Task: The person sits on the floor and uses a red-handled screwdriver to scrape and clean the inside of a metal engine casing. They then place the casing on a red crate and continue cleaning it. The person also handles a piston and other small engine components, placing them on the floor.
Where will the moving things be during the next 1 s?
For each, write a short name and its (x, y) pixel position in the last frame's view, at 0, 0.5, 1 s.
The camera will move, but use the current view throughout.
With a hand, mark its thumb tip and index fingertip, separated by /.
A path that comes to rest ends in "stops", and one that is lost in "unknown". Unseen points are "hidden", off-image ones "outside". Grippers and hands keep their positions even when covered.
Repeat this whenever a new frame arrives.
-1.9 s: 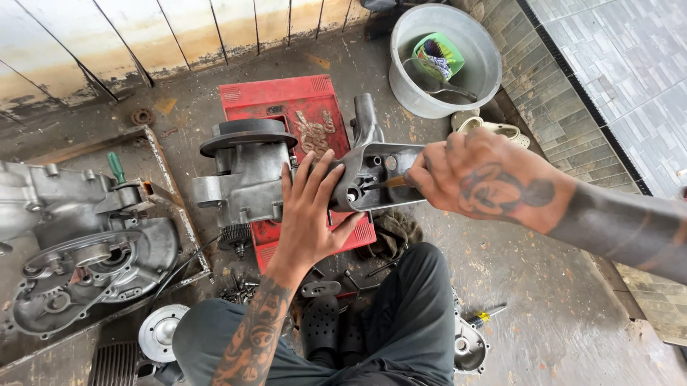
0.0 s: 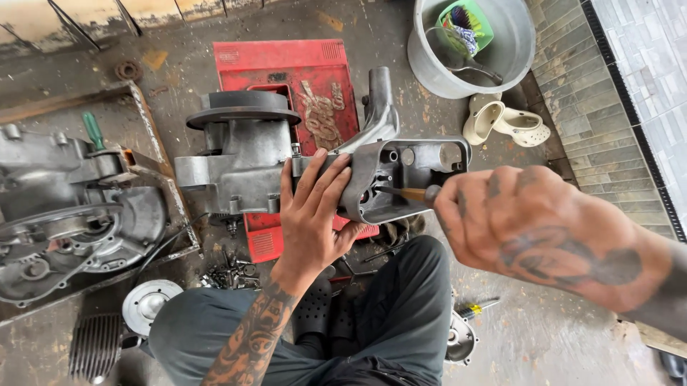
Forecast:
screwdriver with a brownish-orange handle: (421, 194) (425, 201) (485, 252)
left hand: (373, 212)/(350, 171) (380, 217)/(348, 175) (346, 234)/(314, 184)
right hand: (483, 209)/(499, 216) (503, 174)/(469, 163) (526, 264)/(568, 232)

